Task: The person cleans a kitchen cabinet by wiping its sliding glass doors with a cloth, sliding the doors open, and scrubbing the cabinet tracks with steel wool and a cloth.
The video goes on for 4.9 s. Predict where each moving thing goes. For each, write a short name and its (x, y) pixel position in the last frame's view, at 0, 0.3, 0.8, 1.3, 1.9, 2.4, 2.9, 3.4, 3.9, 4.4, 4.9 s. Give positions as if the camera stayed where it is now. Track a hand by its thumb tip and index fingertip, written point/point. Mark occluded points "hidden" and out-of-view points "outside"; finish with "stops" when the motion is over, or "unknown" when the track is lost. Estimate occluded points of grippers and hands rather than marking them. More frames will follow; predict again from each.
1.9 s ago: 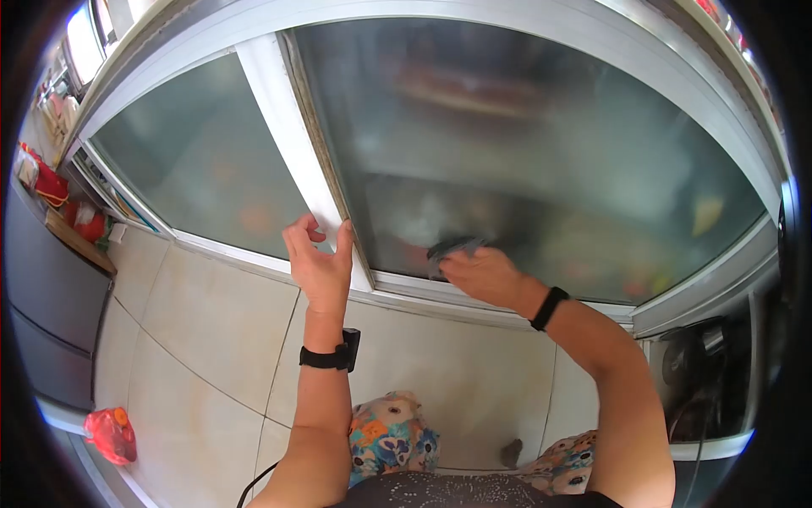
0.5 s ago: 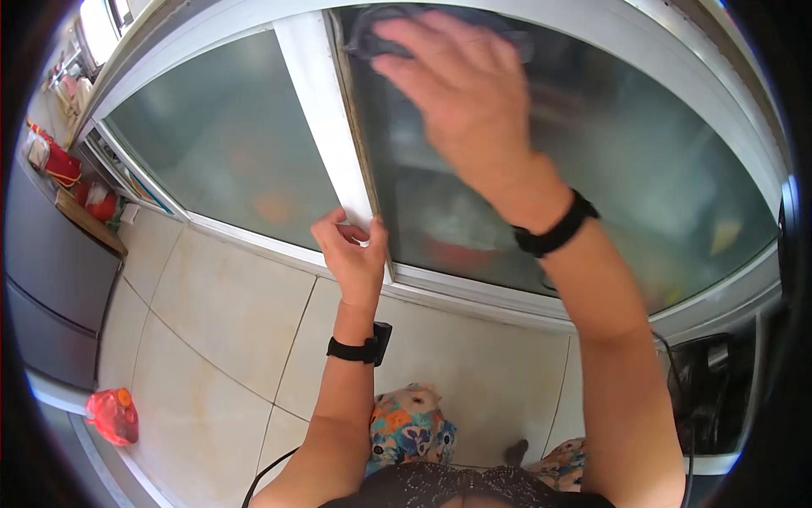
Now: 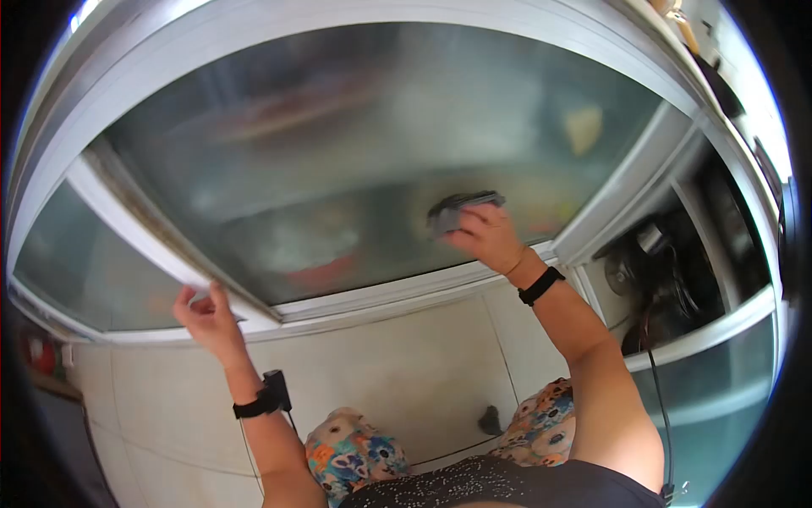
gray cleaning cloth: (459, 210) (605, 152) (625, 139) (607, 101) (586, 204) (678, 118) (666, 115) (667, 118) (673, 120) (610, 117) (652, 123)
left hand: (213, 283)/(190, 287) (218, 286)/(186, 286) (307, 267)/(266, 231) (308, 264)/(263, 231) (307, 268)/(262, 235) (307, 263)/(264, 233) (308, 258)/(264, 231) (308, 259)/(264, 230) (304, 263)/(263, 233) stops
right hand: (463, 236)/(453, 235) (596, 165)/(603, 150) (602, 143)/(620, 126) (608, 116)/(612, 92) (595, 202)/(602, 201) (681, 105)/(683, 103) (675, 100)/(674, 101) (677, 96)/(673, 94) (681, 103)/(681, 109) (647, 97)/(639, 91) (675, 98)/(667, 95)

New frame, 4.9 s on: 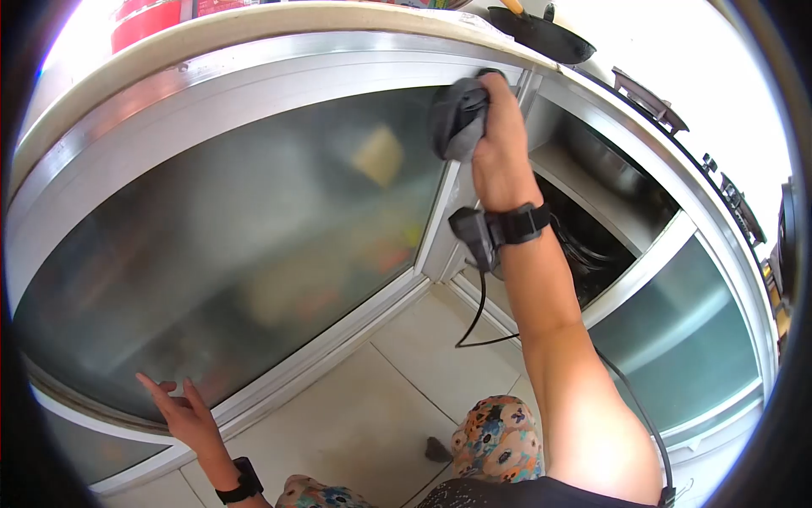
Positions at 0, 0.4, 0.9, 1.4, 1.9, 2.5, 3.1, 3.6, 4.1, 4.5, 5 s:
gray cleaning cloth: (462, 117) (463, 113) (454, 112) (423, 83) (378, 75) hidden (364, 235) (252, 375) (275, 380) (275, 283) (424, 208)
left hand: (181, 384)/(139, 372) (182, 380)/(139, 370) (183, 378)/(141, 368) (178, 390)/(135, 373) (176, 398)/(134, 385) (178, 400)/(135, 388) (186, 403)/(171, 393) (186, 406)/(179, 401) (193, 403)/(185, 397) (175, 414)/(155, 409) (180, 405)/(155, 391)
right hand: (484, 75)/(474, 77) (490, 76)/(481, 73) (491, 74)/(486, 73) (428, 90)/(436, 64) (367, 91)/(353, 45) unknown

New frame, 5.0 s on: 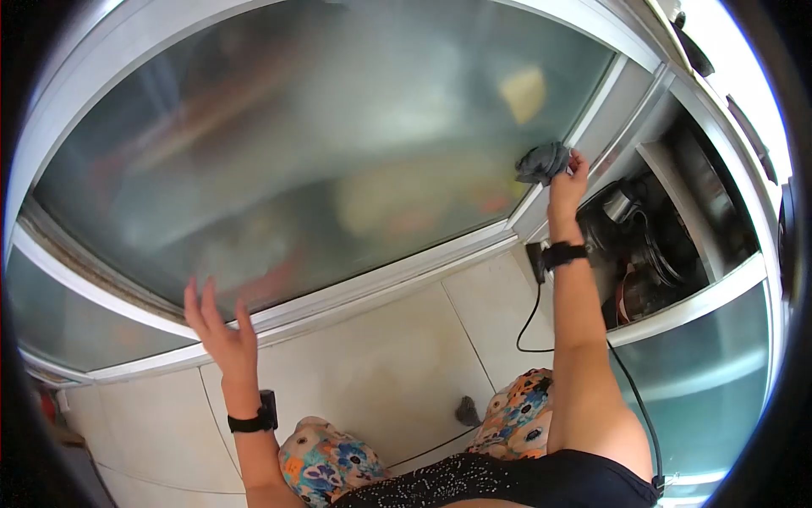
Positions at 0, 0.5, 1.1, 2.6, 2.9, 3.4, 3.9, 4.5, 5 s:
gray cleaning cloth: (542, 163) (541, 179) (404, 251) (258, 329) (244, 346) (265, 315) (214, 322) (81, 308) (65, 304)
frosted glass sliding door: (324, 146) (300, 160) (229, 190) (147, 223) (122, 210) (103, 229) stops
frosted glass sliding door: (76, 317) (76, 317) (76, 317) (70, 295) (83, 304) (97, 284) (76, 297) (82, 306) (82, 306)
left hand: (234, 299)/(210, 278) (214, 301)/(187, 285) (217, 308)/(187, 291) (202, 307)/(174, 317) (197, 306)/(172, 318) (212, 304)/(184, 311) (187, 314)/(159, 322) (78, 307)/(74, 314) (70, 295)/(63, 301)
right hand: (553, 165)/(559, 150) (558, 165)/(554, 146) (425, 233)/(390, 205) (247, 316)/(221, 290) (236, 326)/(208, 295) (269, 300)/(241, 284) (219, 308)/(192, 283) (277, 317)/(269, 298) (296, 320)/(289, 312)

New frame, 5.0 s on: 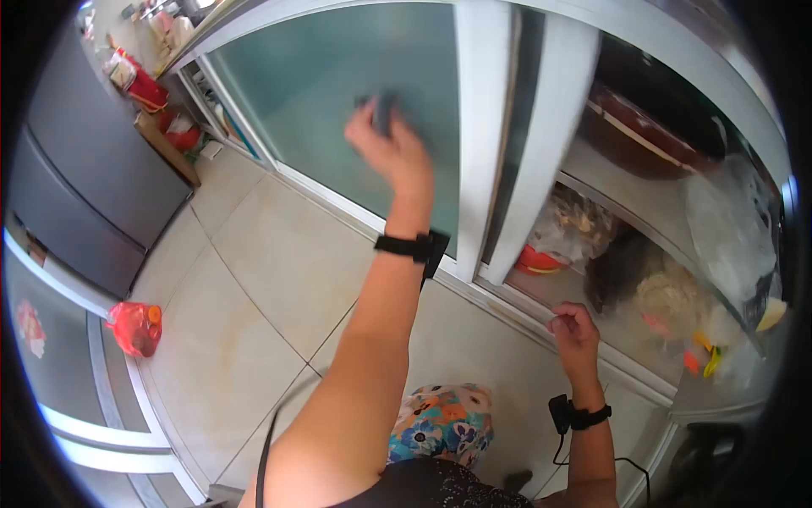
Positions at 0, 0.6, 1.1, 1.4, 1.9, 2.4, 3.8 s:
gray cleaning cloth: (379, 114) (462, 218) (544, 241) (628, 420) (623, 496) outside (604, 466)
left hand: (394, 114)/(378, 110) (482, 233)/(482, 217) (554, 269)/(568, 259) (634, 424)/(652, 412) (575, 358)/(600, 337) (578, 345)/(604, 333) (598, 358)/(612, 343)
right hand: (552, 321)/(555, 312) (562, 340)/(562, 335) (590, 365)/(590, 355) (653, 412)/(643, 403) (622, 504)/(623, 502) outside (596, 481)/(613, 465)

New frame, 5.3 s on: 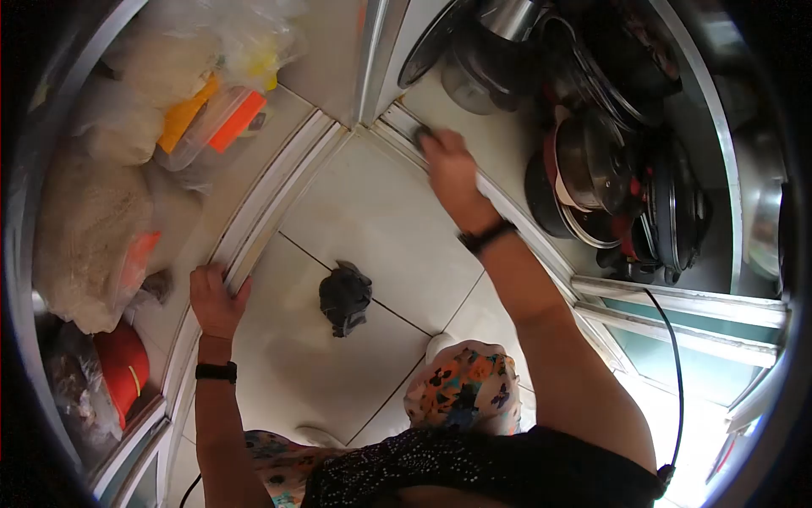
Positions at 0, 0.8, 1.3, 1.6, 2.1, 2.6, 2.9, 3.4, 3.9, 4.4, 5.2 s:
steel wool scrubber: (422, 136) (386, 112) (399, 143) (395, 139) (411, 98) (417, 106) (405, 99) (422, 86) (402, 100) (383, 134) (332, 140)
right hand: (445, 163)/(433, 147) (391, 121)/(390, 109) (401, 155)/(397, 144) (406, 145)/(399, 133) (414, 110)/(414, 93) (423, 107)/(418, 97) (421, 106)/(422, 95) (424, 101)/(418, 84) (418, 119)/(409, 104) (402, 148)/(393, 132) (345, 150)/(335, 136)

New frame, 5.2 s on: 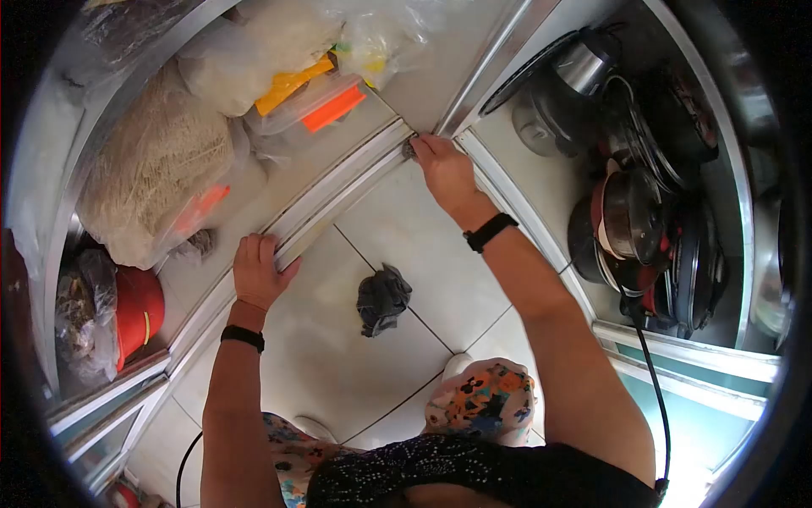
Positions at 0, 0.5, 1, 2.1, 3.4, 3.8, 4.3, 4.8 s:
gray cleaning cloth: (383, 300) (383, 300) (383, 283) (466, 139) (502, 150) (538, 236) (580, 311) (532, 234)
steel wool scrubber: (410, 149) (408, 160) (466, 334) stops
right hand: (422, 161)/(415, 146) (417, 180)/(413, 167) (389, 284)/(378, 273) (478, 159)/(481, 137) (495, 162)/(505, 144) (520, 242)/(541, 219) (571, 318)/(583, 297) (526, 256)/(532, 232)

